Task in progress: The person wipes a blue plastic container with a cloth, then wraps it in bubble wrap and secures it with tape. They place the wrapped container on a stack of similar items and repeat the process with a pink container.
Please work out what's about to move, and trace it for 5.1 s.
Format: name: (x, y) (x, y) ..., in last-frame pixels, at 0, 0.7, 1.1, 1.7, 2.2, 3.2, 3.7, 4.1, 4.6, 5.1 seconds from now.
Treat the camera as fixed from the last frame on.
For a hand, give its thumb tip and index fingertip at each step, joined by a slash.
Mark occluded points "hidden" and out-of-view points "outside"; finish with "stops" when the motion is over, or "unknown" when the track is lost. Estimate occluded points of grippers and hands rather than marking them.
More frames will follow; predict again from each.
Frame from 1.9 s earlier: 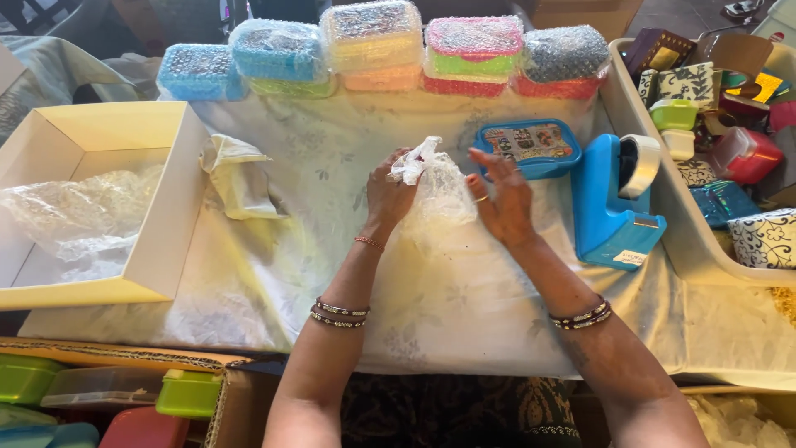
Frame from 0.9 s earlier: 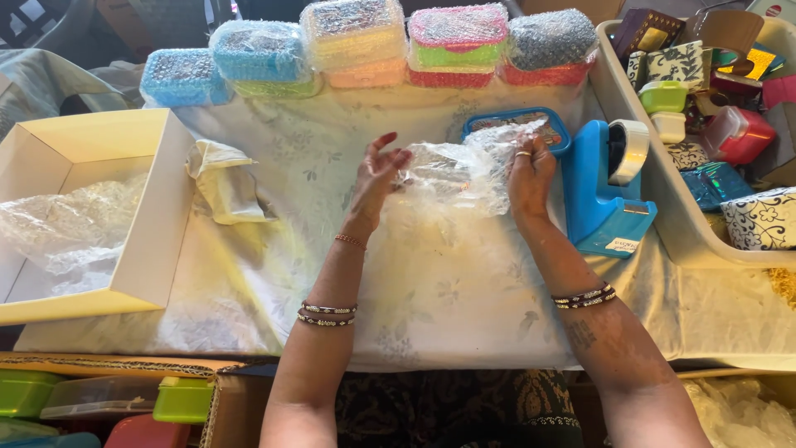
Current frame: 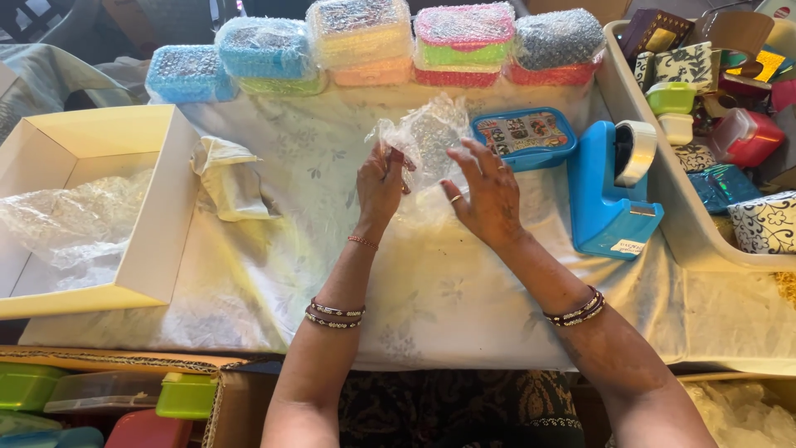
clear bubble wrap sheet: (429, 147) (455, 188) (449, 198) (435, 196) (435, 199) (439, 189) (417, 162) (427, 160) (438, 168) (403, 148)
left hand: (399, 146)/(402, 147) (401, 153)/(407, 158) (421, 168)/(431, 157) (406, 160)/(417, 156) (414, 174)/(421, 161) (416, 157)/(415, 162) (364, 148)/(350, 136) (388, 148)/(381, 138) (431, 193)/(417, 176) (383, 140)/(379, 160)
right hand: (447, 182)/(451, 153) (519, 145)/(521, 121) (463, 179)/(452, 158) (458, 185)/(445, 172) (450, 181)/(444, 164) (477, 152)/(480, 141) (448, 207)/(448, 179) (438, 196)/(447, 149) (473, 158)/(470, 146) (429, 214)/(439, 174)

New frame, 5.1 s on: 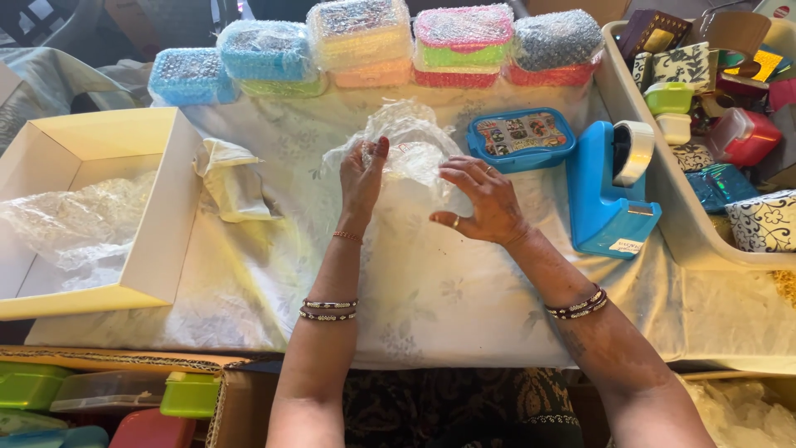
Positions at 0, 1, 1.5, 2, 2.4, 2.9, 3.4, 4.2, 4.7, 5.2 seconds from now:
clear bubble wrap sheet: (404, 147) (433, 147) (427, 152) (420, 161) (461, 166) (457, 151) (457, 121) (455, 132) (454, 140) (454, 144)
left hand: (385, 140)/(380, 160) (391, 144)/(350, 119) (365, 132)/(361, 136) (336, 127)/(330, 126) (432, 192)/(428, 152) (418, 179)/(425, 167) (426, 167)/(428, 157) (440, 175)/(429, 150) (445, 179)/(447, 157) (449, 182)/(448, 161)
right hand: (430, 213)/(440, 173) (486, 151)/(488, 147) (485, 148)/(488, 152) (503, 137)/(504, 154) (536, 132)/(535, 133) (508, 153)/(519, 121) (470, 167)/(467, 164) (479, 160)/(481, 154) (486, 153)/(487, 151) (473, 158)/(484, 168)

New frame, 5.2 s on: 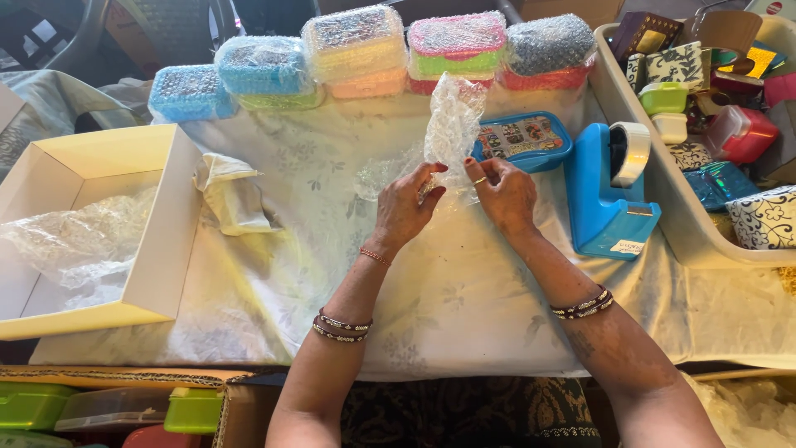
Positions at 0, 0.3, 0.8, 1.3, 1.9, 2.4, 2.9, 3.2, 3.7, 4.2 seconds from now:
clear bubble wrap sheet: (448, 152) (449, 151) (463, 153) (453, 172) (439, 176) (423, 172) (415, 178) (410, 193) (417, 191) (418, 191)
blue plastic container with cartoon lid: (519, 142) (519, 142) (519, 142) (519, 142) (519, 142) (519, 142) (519, 142) (519, 142) (519, 142) (496, 144)
left hand: (444, 189)/(442, 168) (443, 193)/(441, 174) (434, 188)/(434, 170) (417, 178)/(417, 156) (357, 174)/(355, 153) (373, 159)/(364, 132) (389, 184)/(365, 166) (404, 179)/(390, 161) (420, 203)/(404, 171) (420, 204)/(405, 172)
right hand: (467, 164)/(479, 173) (487, 154)/(493, 153) (531, 136)/(525, 144) (498, 153)/(503, 163) (508, 143)/(516, 141) (473, 163)/(481, 131) (432, 221)/(432, 198) (423, 227)/(423, 219) (524, 143)/(552, 121) (513, 153)/(557, 126)

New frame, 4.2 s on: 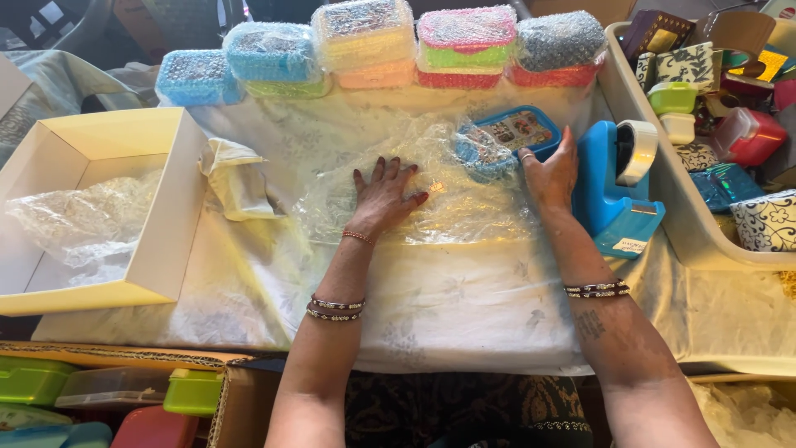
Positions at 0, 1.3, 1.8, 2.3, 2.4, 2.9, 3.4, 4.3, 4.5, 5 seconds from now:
clear bubble wrap sheet: (425, 187) (425, 187) (421, 180) (418, 188) (418, 188) (418, 182) (418, 182) (409, 185) stops
blue plastic container with cartoon lid: (507, 141) (517, 96) (530, 106) (450, 136) (436, 162) (435, 166) (432, 167) (425, 173) stops
left hand: (427, 199)/(413, 167) (426, 198)/(412, 167) (392, 177)/(377, 159) (373, 169)/(366, 158) (366, 156)/(364, 150) (432, 187)/(402, 144) (426, 184)/(399, 143) (437, 205)/(438, 203) (432, 184)/(434, 182) (430, 171)/(425, 168)
right hand: (523, 150)/(568, 124) (513, 146)/(573, 118) (526, 138)/(575, 111) (460, 173)/(465, 134) (448, 192)/(439, 156) (465, 162)/(476, 144) (477, 161)/(484, 159) (455, 176)/(452, 170) (456, 176)/(453, 173) (451, 185)/(452, 176)

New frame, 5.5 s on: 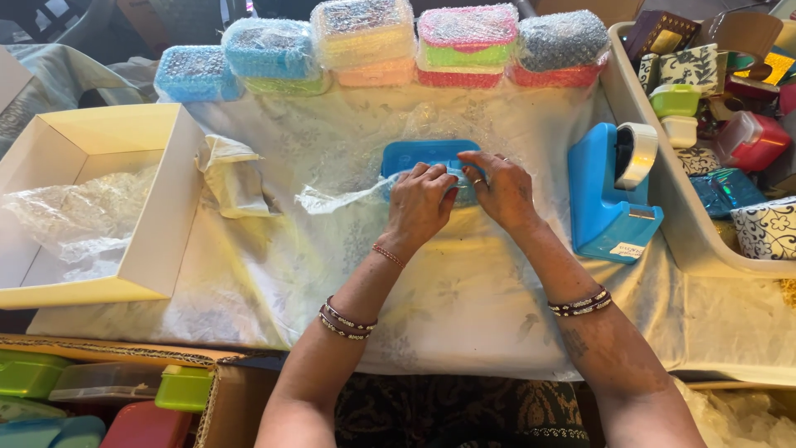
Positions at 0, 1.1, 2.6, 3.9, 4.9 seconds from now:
left hand: (454, 192)/(454, 179) (403, 120)/(405, 107) (439, 189)/(447, 166) (440, 198)/(426, 185) (279, 149)/(274, 143)
right hand: (468, 172)/(461, 158) (447, 193)/(445, 179) (481, 177)/(470, 153) (462, 182)/(457, 147) (444, 200)/(431, 175)

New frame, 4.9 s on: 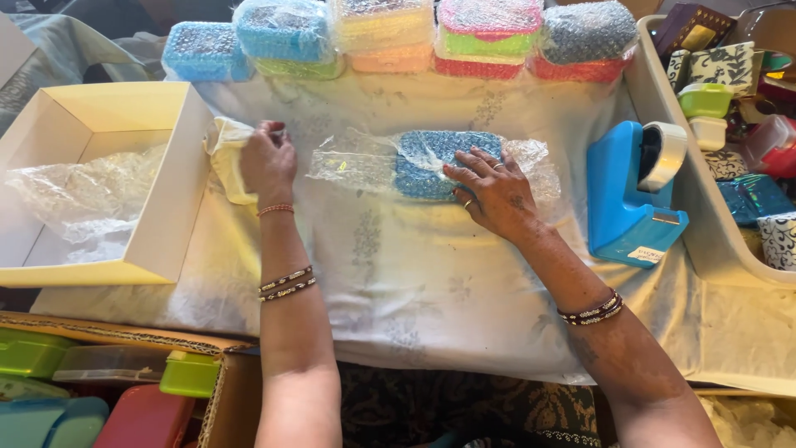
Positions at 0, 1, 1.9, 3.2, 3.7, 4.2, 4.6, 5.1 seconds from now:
clear bubble wrap sheet: (433, 165) (439, 168) (459, 164) (465, 163) (461, 167) (465, 170) (473, 160) (473, 147)
blue plastic container with cartoon lid: (448, 164) (448, 164) (467, 156) (469, 157) (464, 150) (468, 147) (473, 147) (472, 154)
left hand: (287, 134)/(282, 127) (423, 188)/(419, 183) (412, 203)/(435, 140) (435, 148)/(410, 132) (449, 164)/(425, 140) (435, 145)/(436, 133) (458, 195)/(462, 142) (464, 180)/(446, 141)
right hand: (459, 193)/(446, 168) (449, 204)/(441, 162) (506, 173)/(488, 159) (469, 207)/(462, 166) (485, 197)/(468, 168) (491, 203)/(464, 159) (481, 185)/(475, 157) (477, 182)/(476, 168)

